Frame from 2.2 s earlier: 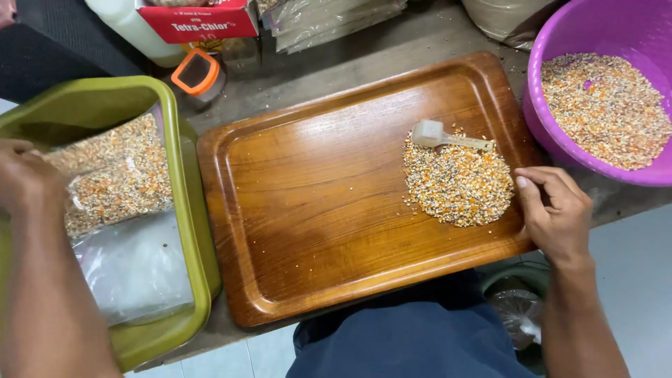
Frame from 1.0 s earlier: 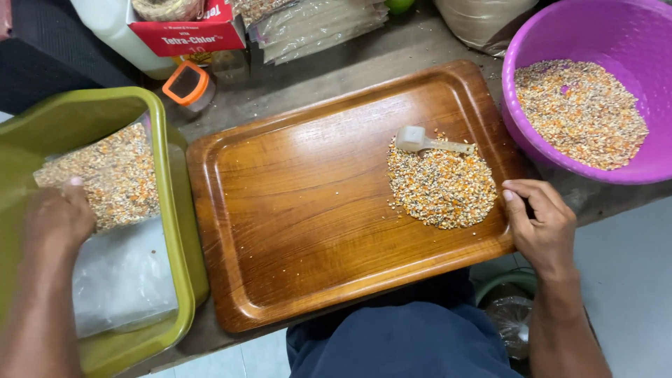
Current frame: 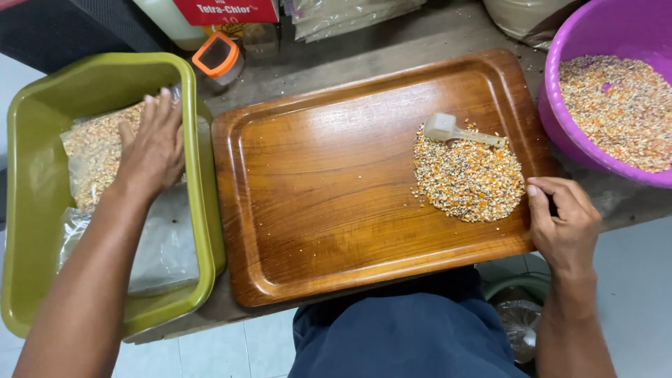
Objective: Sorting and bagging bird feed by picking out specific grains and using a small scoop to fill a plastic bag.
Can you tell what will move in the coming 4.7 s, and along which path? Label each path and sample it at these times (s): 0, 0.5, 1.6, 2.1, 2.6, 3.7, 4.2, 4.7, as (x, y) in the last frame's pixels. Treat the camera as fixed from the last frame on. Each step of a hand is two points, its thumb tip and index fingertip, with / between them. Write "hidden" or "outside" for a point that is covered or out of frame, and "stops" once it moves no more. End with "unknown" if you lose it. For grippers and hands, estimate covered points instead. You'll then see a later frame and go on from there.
plastic bag full of bird feed: (113, 155) (125, 145) stops
clear zip bag with pink seal: (152, 244) (152, 244) (129, 239) (130, 236) hidden (350, 110) (330, 127) (337, 124)
left hand: (182, 129)/(179, 94) (142, 209)/(126, 229) (99, 218)/(95, 217) (104, 215)/(95, 227) unknown
right hand: (534, 184)/(531, 183) (537, 185)/(532, 183) (539, 185)/(537, 182) (534, 185)/(533, 183) (526, 182)/(524, 176) (415, 96)/(413, 100) (379, 143)/(381, 125) (397, 139)/(395, 136)

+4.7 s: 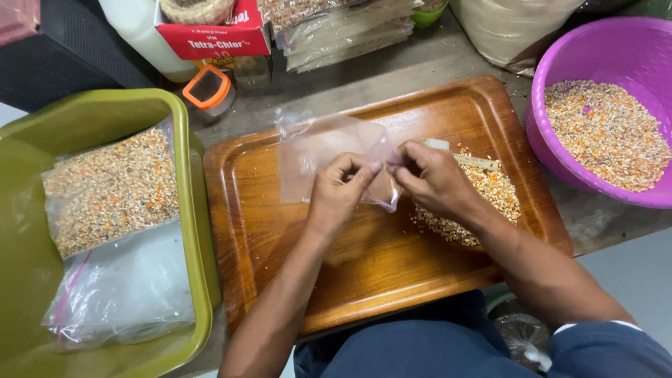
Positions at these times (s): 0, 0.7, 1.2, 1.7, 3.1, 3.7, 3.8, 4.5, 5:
clear zip bag with pink seal: (336, 155) (376, 159) (385, 167) (381, 163) (378, 155) (386, 172) (385, 170) (373, 172) (366, 172)
left hand: (378, 165)/(375, 172) (353, 144)/(357, 155) (378, 173)/(371, 162) (360, 169)/(349, 153) (351, 172)/(344, 155) (357, 181)/(357, 170) (353, 181)/(353, 168) (348, 170)/(345, 156) (348, 168)/(344, 156)
right hand: (396, 168)/(393, 165) (414, 144)/(401, 126) (394, 177)/(395, 149) (400, 158)/(402, 147) (428, 153)/(420, 144) (414, 158)/(409, 148) (424, 152)/(413, 145) (394, 170)/(401, 136) (370, 209)/(365, 195)

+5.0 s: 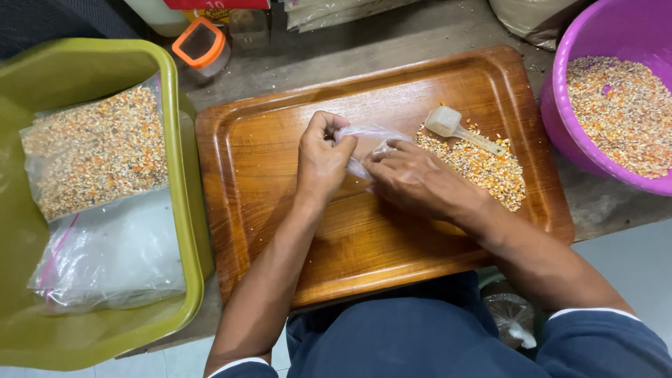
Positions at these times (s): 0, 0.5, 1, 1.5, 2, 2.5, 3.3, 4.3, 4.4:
clear zip bag with pink seal: (370, 147) (373, 160) (374, 158) (354, 150) (360, 156) (366, 159) (344, 138) (351, 146) (352, 146)
small translucent plastic scoop: (454, 127) (454, 127) (449, 125) (454, 127) (484, 118) (527, 134) (514, 135) (519, 171) (512, 175)
left hand: (351, 142)/(347, 129) (348, 150)/(345, 137) (352, 154)/(351, 137) (343, 149)/(332, 124) (345, 152)/(338, 129) (350, 159)/(346, 134) (328, 142)/(327, 146) (337, 145)/(335, 149) (338, 145)/(336, 150)
right hand: (372, 186)/(368, 171) (387, 154)/(391, 137) (456, 121)/(456, 118) (479, 138)/(492, 148) (509, 150)/(514, 142) (540, 172)/(546, 167) (529, 164)/(535, 159) (528, 197)/(530, 192) (522, 201)/(524, 198)

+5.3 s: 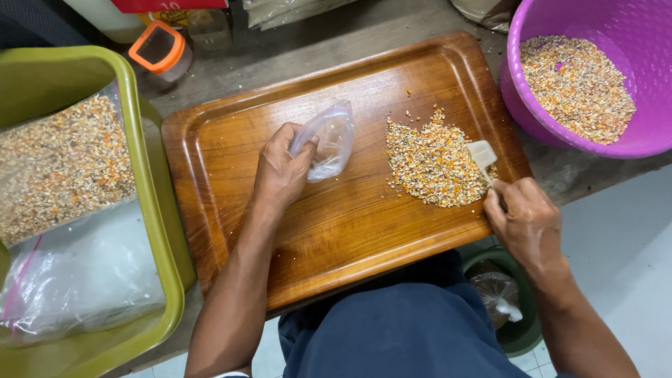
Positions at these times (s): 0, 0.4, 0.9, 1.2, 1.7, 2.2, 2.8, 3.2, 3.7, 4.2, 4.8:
clear zip bag with pink seal: (328, 142) (327, 142) (330, 144) (329, 144) (331, 143) (323, 134) (330, 142) (342, 148) (353, 162) (357, 166) (351, 168)
small translucent plastic scoop: (483, 161) (495, 156) (488, 172) (497, 167) (493, 166) (431, 80) (435, 129) (369, 153) (382, 165) (381, 167) (378, 176)
left hand: (313, 139)/(313, 143) (314, 139)/(313, 144) (315, 140)/(314, 146) (315, 141)/(314, 146) (322, 140)/(313, 134) (312, 137)/(312, 123) (311, 138)/(299, 104) (330, 147)/(318, 108) (360, 215)/(363, 136) (363, 222)/(369, 135) (357, 210)/(370, 163)
right hand: (494, 188)/(495, 185) (505, 188)/(506, 181) (496, 203)/(497, 199) (507, 201)/(508, 197) (505, 197)/(507, 193) (452, 107)/(452, 101) (473, 130)/(465, 129) (416, 152)/(397, 148) (427, 169)/(401, 160) (422, 166)/(398, 160) (426, 173)/(399, 168)

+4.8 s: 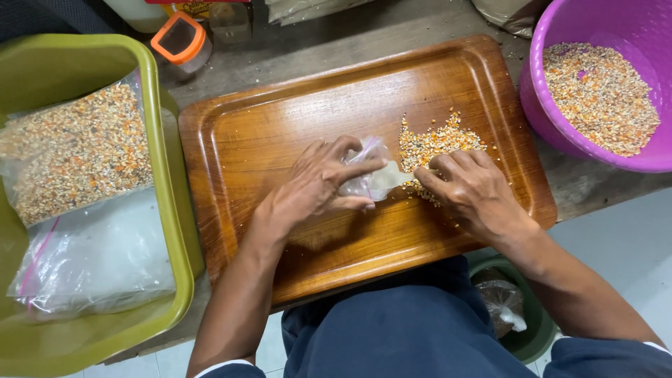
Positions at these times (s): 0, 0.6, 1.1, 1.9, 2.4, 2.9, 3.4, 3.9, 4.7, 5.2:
clear zip bag with pink seal: (365, 168) (365, 165) (385, 156) (385, 151) (383, 152) (385, 151) (385, 151) (382, 150) (364, 135) (364, 134)
small translucent plastic scoop: (392, 177) (394, 172) (518, 138) (493, 154) (403, 146) (489, 104) (472, 143) (451, 135) (415, 95) (428, 135)
left hand: (368, 210)/(384, 164) (375, 207)/(353, 161) (388, 193)/(382, 156) (389, 186)/(367, 124) (390, 185)/(371, 121) (390, 187)/(362, 121) (386, 182)/(379, 130) (386, 180)/(377, 140) (370, 164)/(354, 128) (370, 162)/(354, 124)
right hand: (440, 177)/(413, 170) (441, 177)/(418, 169) (530, 170)/(531, 166) (510, 179)/(506, 181) (433, 174)/(433, 171) (504, 131)/(508, 128) (498, 162)/(494, 161) (476, 159)/(472, 159) (451, 101)/(442, 97) (466, 130)/(450, 128)

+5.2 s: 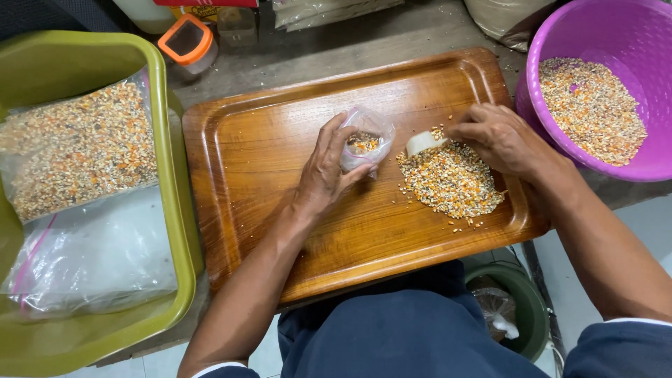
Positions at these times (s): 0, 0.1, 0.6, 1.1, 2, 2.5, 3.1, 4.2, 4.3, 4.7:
small translucent plastic scoop: (427, 143) (433, 150) (454, 151) (392, 136) (476, 146) (537, 152) (519, 158) (512, 156) stops
pile of mixed bird feed grains: (452, 178) (452, 178) (452, 178) (452, 178) (452, 178) (450, 170) (448, 168) stops
left hand: (371, 167)/(356, 129) (373, 169)/(358, 128) (374, 171)/(364, 131) (374, 173)/(364, 133) (430, 212)/(436, 181) (508, 224)/(525, 193) (496, 203)/(505, 172) (503, 216)/(509, 181) (501, 211)/(506, 177) (501, 198)/(505, 169)
right hand: (464, 138)/(448, 136) (469, 150)/(454, 142) (484, 169)/(474, 169) (437, 148)/(423, 140) (499, 172)/(502, 166) (553, 184)/(550, 175) (537, 187)/(534, 179) (530, 184)/(527, 177) stops

